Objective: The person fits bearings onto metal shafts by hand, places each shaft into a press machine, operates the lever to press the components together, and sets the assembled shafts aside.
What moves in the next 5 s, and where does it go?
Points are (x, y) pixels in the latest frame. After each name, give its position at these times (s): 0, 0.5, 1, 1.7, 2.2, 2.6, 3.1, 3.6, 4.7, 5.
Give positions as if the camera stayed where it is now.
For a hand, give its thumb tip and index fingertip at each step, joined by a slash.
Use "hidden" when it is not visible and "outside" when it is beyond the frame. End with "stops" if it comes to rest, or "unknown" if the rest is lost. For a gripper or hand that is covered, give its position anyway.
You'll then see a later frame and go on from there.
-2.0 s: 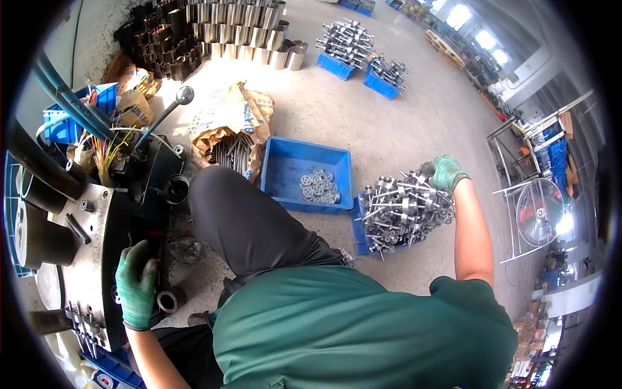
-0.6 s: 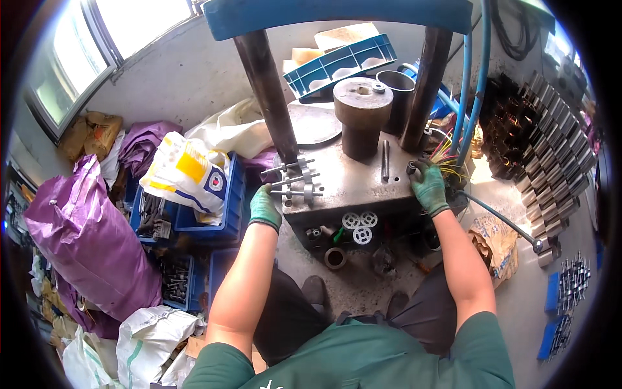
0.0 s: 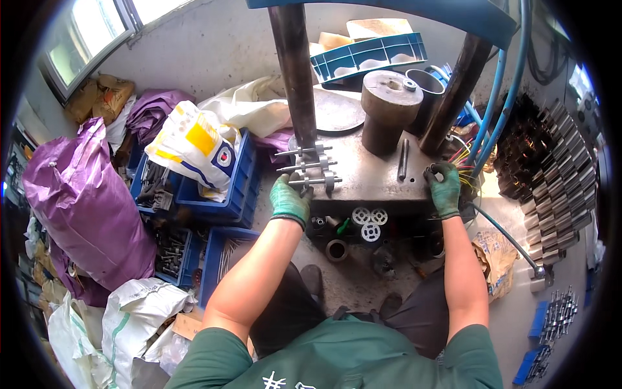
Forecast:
metal shaft with rotor: (321, 181) (333, 175) (358, 162) (378, 152) (368, 161) (364, 164) (409, 56) stops
press lever with ball knob: (507, 237) (507, 237) (507, 237) (507, 237) (507, 237) (507, 237) (507, 237) (507, 237) (494, 242) (492, 244)
small metal bearing: (437, 176) (432, 144) (421, 103) (408, 84) (408, 84) (408, 84) (408, 84) hidden hidden hidden
left hand: (283, 175)/(287, 170) (349, 162)/(352, 152) (385, 145)/(386, 138) (383, 158)/(377, 161) (375, 164)/(369, 170) (364, 181)/(360, 168) (410, 71)/(402, 56) (408, 68)/(404, 55) (414, 67)/(403, 51) (414, 72)/(406, 54)
right hand: (430, 173)/(434, 169) (434, 176)/(439, 170) (425, 112)/(425, 105) (426, 96)/(429, 83) (408, 257)/(406, 247) (406, 257)/(403, 246) (403, 249)/(400, 238) (406, 255)/(401, 245) (491, 293)/(491, 285) (489, 294)/(493, 292)

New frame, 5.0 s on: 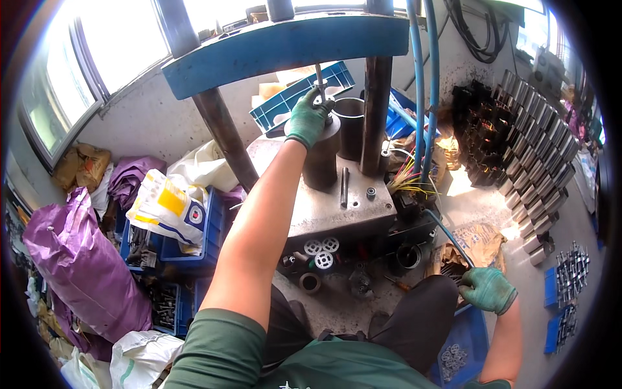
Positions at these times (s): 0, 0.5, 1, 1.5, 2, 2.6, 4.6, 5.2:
metal shaft with rotor: (322, 95) (322, 95) (323, 96) (322, 96) (322, 97) (323, 96) (456, 314) outside
press lever with ball knob: (454, 241) (456, 239) (457, 236) (457, 236) (457, 237) (471, 196) (476, 238) (476, 238)
left hand: (334, 104)/(325, 89) (332, 104)/(323, 88) (334, 105)/(327, 92) (333, 101)/(330, 99) (331, 103)/(329, 100) (334, 103)/(330, 99) (356, 247)/(356, 245) (360, 253)/(362, 250)
right hand: (462, 291)/(468, 287) (467, 282)/(464, 274) (469, 277)/(465, 268) (468, 284)/(464, 274) (468, 285)/(464, 274) (497, 146)/(499, 137) (447, 323)/(445, 302) outside

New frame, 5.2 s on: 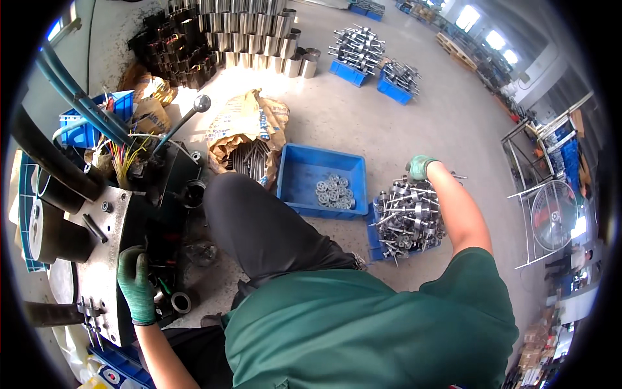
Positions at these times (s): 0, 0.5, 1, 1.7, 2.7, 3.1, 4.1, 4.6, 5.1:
metal shaft with rotor: (96, 321) (96, 321) (96, 321) (92, 320) (91, 277) (83, 266) (90, 283) hidden (19, 207)
small metal bearing: (107, 207) (107, 207) (107, 207) (115, 196) (39, 200) (39, 200) (40, 212) (40, 212) hidden
left hand: (142, 256)/(142, 252) (104, 276)/(105, 268) (97, 345)/(97, 340) (91, 316)/(90, 315) (94, 261)/(93, 260) (98, 268)/(92, 262) (109, 281)/(101, 279) (32, 220)/(25, 215) (33, 206)/(25, 201)
right hand: (413, 176)/(412, 171) (376, 162)/(377, 158) (174, 194)/(161, 188) (119, 199)/(119, 192) (42, 200)/(39, 189) (43, 201)/(40, 192) (152, 252)/(152, 246) (158, 254)/(149, 259) (171, 258)/(169, 259)

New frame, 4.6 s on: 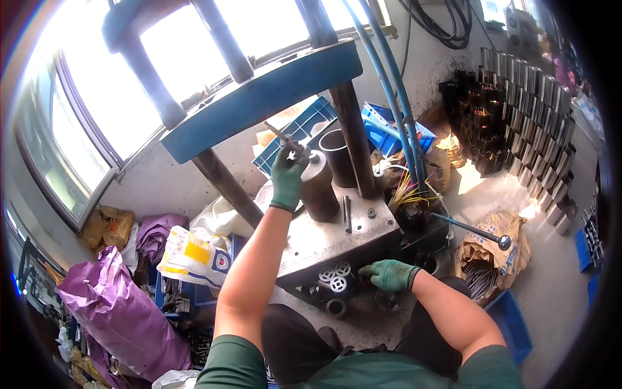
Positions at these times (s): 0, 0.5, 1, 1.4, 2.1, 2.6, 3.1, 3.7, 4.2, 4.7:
metal shaft with rotor: (291, 145) (299, 137) (303, 133) (306, 133) (309, 133) (306, 135) (298, 137) (292, 141) (277, 139) (305, 135)
press lever with ball knob: (470, 228) (470, 228) (470, 228) (456, 230) (456, 236) (455, 237) (458, 233) (457, 196) (454, 229) (459, 237)
left hand: (305, 158)/(300, 147) (311, 148)/(304, 136) (314, 144)/(306, 134) (318, 143)/(309, 133) (320, 143)/(313, 134) (317, 144)/(312, 136) (307, 147)/(304, 138) (296, 145)/(297, 137) (287, 147)/(289, 137) (313, 142)/(312, 135)
right hand: (373, 279)/(362, 272) (377, 289)/(372, 285) (413, 272)/(407, 262) (478, 263)/(474, 253) (478, 273)/(474, 268) (476, 279)/(473, 270) (474, 267)/(468, 257) (460, 146)/(462, 138) (468, 260)/(462, 252) (479, 278)/(475, 269)

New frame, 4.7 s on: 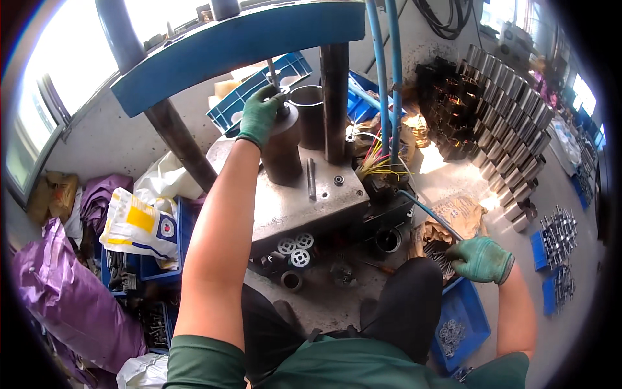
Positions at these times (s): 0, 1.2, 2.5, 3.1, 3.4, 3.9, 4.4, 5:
metal shaft with rotor: (276, 86) (280, 87) (300, 122) (362, 267) (410, 268) (540, 357) hidden hidden
press lever with ball knob: (436, 218) (437, 217) (442, 179) (454, 212) stops
left hand: (286, 93)/(285, 86) (289, 96)/(288, 88) (317, 142)/(306, 117) (349, 275)/(354, 247) (258, 184)/(264, 175) (200, 172)/(205, 163) (178, 178)/(177, 172) (220, 213)/(220, 212)
right hand: (457, 262)/(450, 252) (461, 260)/(454, 250) (467, 140)/(467, 132) (365, 273)/(354, 258) (401, 291)/(402, 267) (533, 363)/(546, 360) unknown

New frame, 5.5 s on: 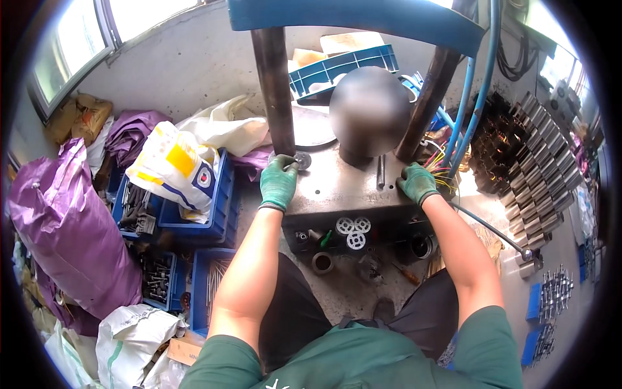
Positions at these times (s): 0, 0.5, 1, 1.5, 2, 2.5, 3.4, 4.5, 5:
metal shaft with rotor: (296, 163) (315, 179) (334, 163) (335, 164) (344, 174) (408, 73) (397, 73) (390, 74) (393, 77)
press lever with ball knob: (491, 227) (491, 227) (491, 227) (491, 227) (491, 227) (491, 227) (491, 227) (478, 236) (481, 232)
left hand: (297, 163)/(295, 161) (312, 150)/(315, 157) (343, 161)/(338, 154) (345, 167)/(336, 172) (337, 193)/(330, 176) (381, 91)/(375, 84) (383, 83)/(379, 74) (387, 84)/(381, 72) (390, 82)/(382, 74)
right hand: (401, 180)/(406, 178) (410, 156)/(415, 152) (395, 99)/(397, 94) (403, 136)/(406, 127) (393, 256)/(390, 246) (390, 257)/(384, 247) (400, 267)/(394, 256) (486, 280)/(483, 275) (491, 271)/(489, 261)

